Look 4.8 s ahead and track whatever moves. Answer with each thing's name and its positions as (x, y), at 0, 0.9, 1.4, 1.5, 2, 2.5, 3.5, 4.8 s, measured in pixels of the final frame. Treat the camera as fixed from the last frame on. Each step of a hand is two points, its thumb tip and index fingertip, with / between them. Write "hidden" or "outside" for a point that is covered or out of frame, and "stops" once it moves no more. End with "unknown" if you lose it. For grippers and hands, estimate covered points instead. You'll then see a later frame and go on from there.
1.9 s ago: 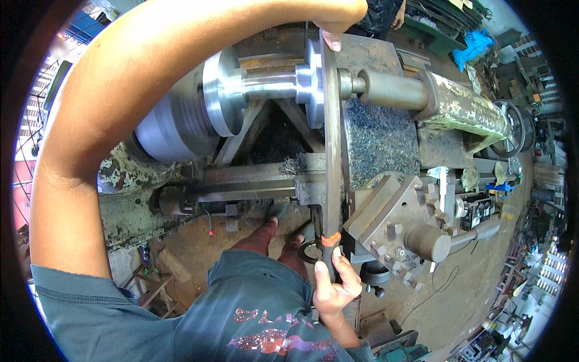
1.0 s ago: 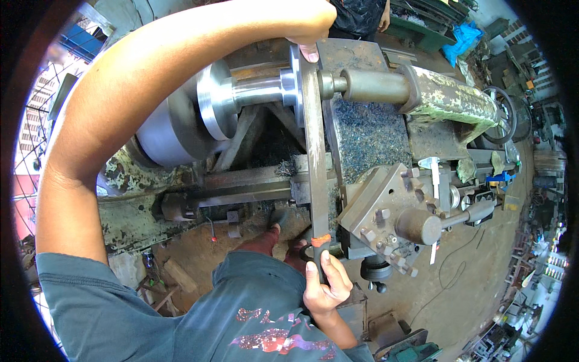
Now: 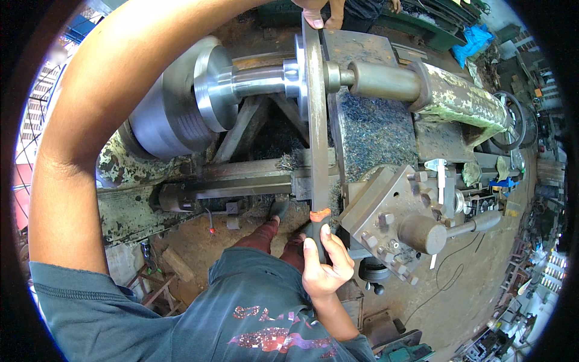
long metal file with black and orange handle: (318, 134) (323, 155) (318, 132) (316, 123) (318, 100) (319, 116) (322, 113) (324, 113)
left hand: (321, 34)/(308, 15) (316, 46)/(296, 27) (310, 30)/(293, 17) (312, 25)/(295, 14) outside (316, 12)/(296, 4) (309, 7)/outside (321, 8)/(313, 2)
right hand: (307, 241)/(321, 226) (311, 258)/(325, 244) (307, 236)/(321, 221) (306, 228)/(319, 213) (300, 212)/(318, 194) (302, 237)/(327, 218) (306, 235)/(329, 222) (306, 233)/(326, 217)

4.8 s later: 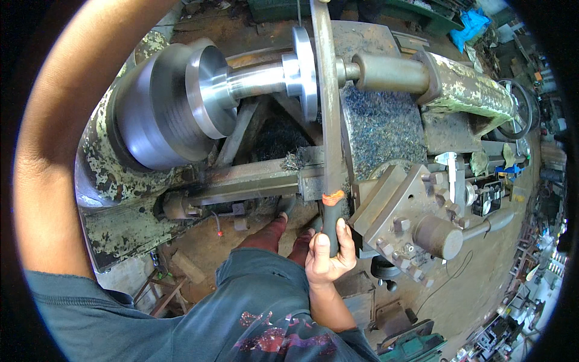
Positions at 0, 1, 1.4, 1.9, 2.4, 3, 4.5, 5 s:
left hand: outside outside outside (310, 0)/outside outside outside (308, 3)/(302, 2) (312, 7)/(305, 2)
right hand: (317, 236)/(337, 220) (317, 225)/(338, 208) (329, 232)/(342, 207) (329, 237)/(345, 213) (318, 239)/(337, 220) (337, 238)/(351, 211) (318, 243)/(337, 226) (315, 242)/(334, 227)

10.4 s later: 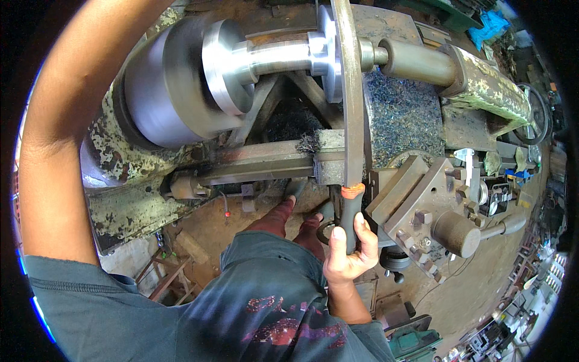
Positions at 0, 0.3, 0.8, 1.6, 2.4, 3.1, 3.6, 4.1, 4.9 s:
long metal file with black and orange handle: (353, 103) (353, 101) (353, 95) (439, 138) (540, 99) (540, 156) (552, 127) (542, 147) (534, 160)
right hand: (330, 230)/(354, 216) (331, 230)/(351, 214) (336, 223)/(356, 206) (365, 302)/(403, 268) (521, 152)/(513, 158) (536, 158)/(529, 163) (537, 213)/(531, 176) (536, 221)/(535, 179) (529, 215)/(524, 195)

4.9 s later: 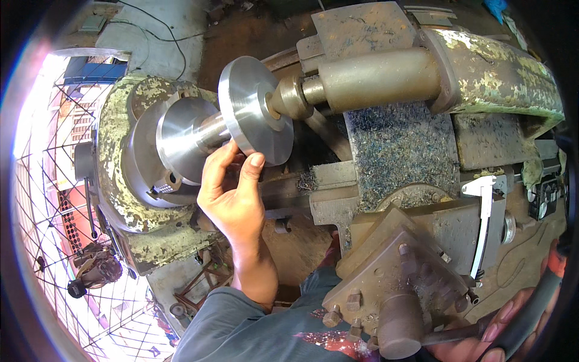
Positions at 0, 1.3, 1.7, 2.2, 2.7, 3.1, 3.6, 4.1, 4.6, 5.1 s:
long metal file with black and orange handle: (563, 231) (560, 250) hidden (549, 90) hidden (307, 201) (357, 211) (377, 303) (346, 249) (290, 221)
lathe control lever with red knob: (254, 231) (254, 231) (254, 231) (254, 231) (254, 231) (251, 233) (248, 236) (259, 217) (261, 229) (257, 230)
left hand: (259, 157)/(236, 142) (245, 143)/(210, 117) (272, 143)/(242, 104) (284, 155)/(264, 103) (269, 217)/(256, 203) (216, 239)/(208, 232) (272, 240)/(265, 231) (273, 230)/(259, 219) (286, 241)/(279, 233) (183, 299)/(157, 285)
right hand: (498, 349)/(533, 285) (494, 336)/(525, 291) (522, 323)/(544, 279) (513, 300)/(549, 229) (500, 341)/(555, 249) (301, 348)/(349, 312) (317, 320)/(359, 294) (313, 350)/(359, 335) (325, 319)/(351, 304) (313, 299)/(328, 287)

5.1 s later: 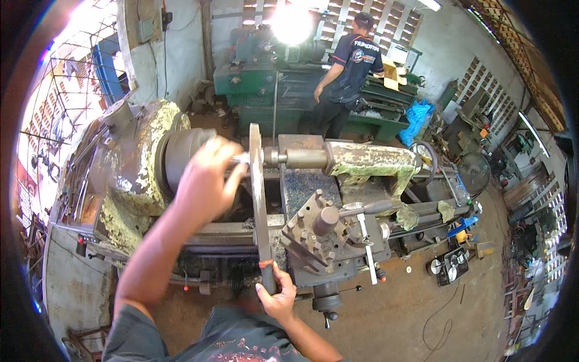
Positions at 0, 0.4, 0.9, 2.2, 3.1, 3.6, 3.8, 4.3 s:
long metal file with black and orange handle: (260, 206) (267, 205) (287, 219) (266, 183) (273, 186) (278, 184) (273, 190) (265, 190)
left hand: (243, 172)/(239, 159) (270, 131)/(264, 122) (283, 136)/(277, 128) (267, 125)/(263, 119) (275, 133)/(268, 125) (283, 124)/(275, 116) (274, 134)/(268, 124) (267, 134)/(263, 125)
right hand: (258, 283)/(273, 263) (259, 278)/(275, 260) (258, 288)/(276, 277) (262, 255)/(270, 237) (267, 259)/(276, 244) (268, 256)/(279, 242) (267, 266)/(277, 250) (261, 265)/(270, 248)

